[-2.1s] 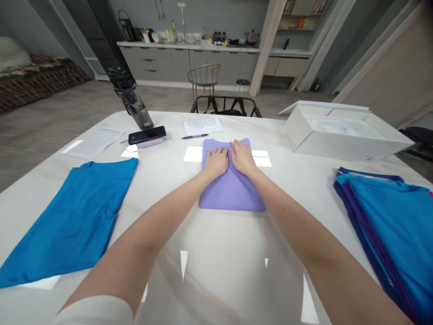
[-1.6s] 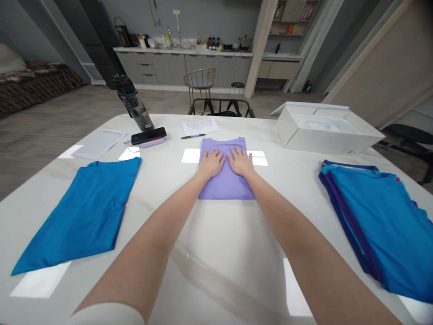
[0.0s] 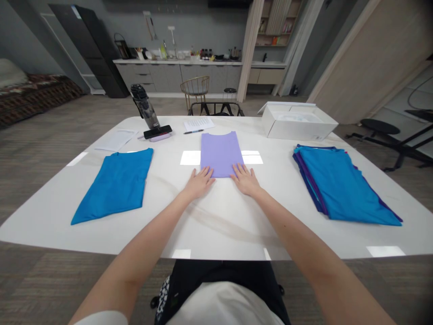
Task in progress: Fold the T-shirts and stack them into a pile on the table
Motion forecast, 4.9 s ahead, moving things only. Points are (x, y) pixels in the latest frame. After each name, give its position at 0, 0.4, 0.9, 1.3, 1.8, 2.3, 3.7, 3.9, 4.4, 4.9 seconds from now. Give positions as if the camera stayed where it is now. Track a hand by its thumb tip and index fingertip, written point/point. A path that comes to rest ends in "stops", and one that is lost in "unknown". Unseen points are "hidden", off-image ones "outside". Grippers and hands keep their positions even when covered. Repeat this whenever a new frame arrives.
lavender T-shirt: (222, 154) (222, 155) (222, 156) (223, 155) (222, 156) (222, 160) (225, 172) stops
left hand: (213, 180)/(213, 170) (205, 179)/(203, 173) (209, 174)/(208, 166) (211, 171)/(208, 160) (207, 169)/(205, 166) (203, 179)/(207, 174) (213, 177)/(213, 171) (222, 167)/(222, 159) (221, 157)/(217, 151) (209, 151)/(204, 146)
right hand: (231, 176)/(233, 166) (243, 170)/(244, 171) (239, 174)/(242, 176) (240, 173)/(242, 177) (241, 171)/(246, 181) (241, 176)/(247, 184) (246, 171)/(248, 172) (233, 161)/(232, 157) (224, 155)/(228, 149) (235, 149)/(240, 146)

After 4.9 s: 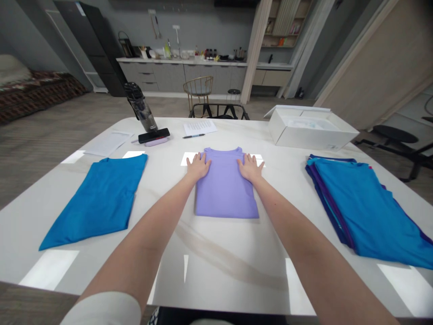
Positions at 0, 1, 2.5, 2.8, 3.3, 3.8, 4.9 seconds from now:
lavender T-shirt: (225, 183) (225, 185) hidden outside (413, 215) (361, 205) (363, 202)
left hand: (210, 159)/(205, 153) (212, 158)/(212, 158) outside outside (372, 163)/(367, 161) (324, 160)/(319, 155) (338, 243)/(339, 233)
right hand: (239, 158)/(245, 154) (236, 160)/(236, 160) unknown

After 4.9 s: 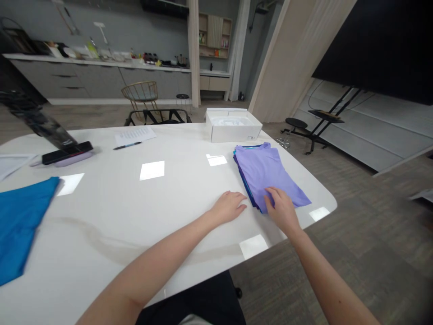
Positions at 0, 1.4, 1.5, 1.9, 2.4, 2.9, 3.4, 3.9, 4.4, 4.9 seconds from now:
blue T-shirt with white logos: (19, 221) outside (17, 222) (152, 198) (171, 206) (166, 202) (158, 209) (137, 215) (148, 215) (139, 205)
left hand: (245, 207)/(248, 200) (88, 195)/(96, 193) (126, 195)/(133, 194) (211, 225)/(212, 227) (162, 179)/(152, 173) (178, 169)/(173, 164) (163, 181)/(164, 183) (112, 190)/(112, 186) (154, 179)/(154, 176) (115, 158)/(116, 159)
right hand: (264, 197)/(261, 188) (132, 193)/(137, 197) (144, 186)/(148, 189) (182, 180)/(184, 180) (177, 202)/(177, 192) (171, 196)/(169, 191) (182, 206)/(181, 208) (174, 215)/(179, 217) (172, 187)/(177, 188) (158, 176)/(159, 172)

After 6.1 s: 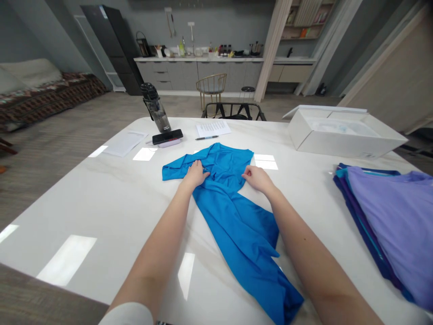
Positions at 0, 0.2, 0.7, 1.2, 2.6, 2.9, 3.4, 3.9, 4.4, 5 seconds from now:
blue T-shirt with white logos: (230, 209) (230, 210) (231, 210) (238, 208) (236, 203) (237, 203) (239, 202) (243, 197) (246, 195) (249, 191)
left hand: (208, 173)/(203, 163) (213, 176)/(204, 163) (218, 177)/(210, 163) (219, 177)/(210, 163) unknown
right hand: (242, 174)/(242, 176) (230, 177)/(226, 170) (233, 172)/(230, 169) (266, 169)/(269, 164) (278, 182)/(282, 166) (293, 197)/(291, 177) (259, 166)/(264, 160) (257, 155)/(264, 150) unknown

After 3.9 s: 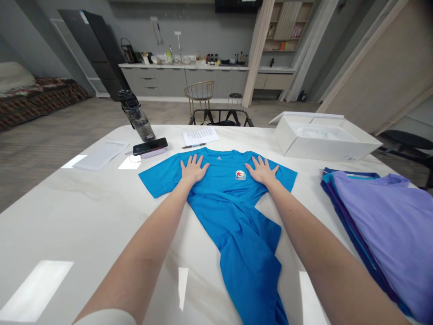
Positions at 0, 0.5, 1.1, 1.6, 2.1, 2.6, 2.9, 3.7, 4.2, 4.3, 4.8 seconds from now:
blue T-shirt with white logos: (233, 208) (237, 206) (239, 200) (239, 203) (236, 203) (238, 199) (238, 202) (230, 240) (211, 257) (211, 258) (224, 254)
left hand: (208, 163)/(202, 156) (209, 160)/(202, 154) (210, 156)/(203, 151) (210, 156)/(203, 150) (212, 158)/(213, 155) (239, 206)/(238, 192) (238, 206)/(238, 192) (221, 280)/(236, 268) outside/(162, 307) outside/(171, 303) outside/(190, 285)

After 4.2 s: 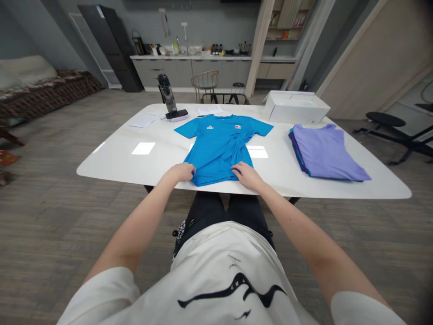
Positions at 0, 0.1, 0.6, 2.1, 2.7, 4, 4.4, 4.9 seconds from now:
blue T-shirt with white logos: (220, 149) (220, 149) (226, 151) (228, 156) (228, 156) (227, 154) (226, 156) (228, 152)
left hand: (191, 174)/(196, 174) (197, 171)/(201, 171) (209, 179)/(209, 169) (215, 159)/(212, 151) (208, 128)/(201, 124) (191, 126)/(188, 126) (185, 125)/(185, 126) (211, 122)/(210, 121)
right hand: (232, 171)/(230, 169) (232, 172)/(231, 167) (280, 176)/(277, 174) (250, 164)/(255, 156) (244, 132)/(250, 129) (255, 124)/(260, 122) (242, 124)/(246, 123) (241, 122)/(246, 119)

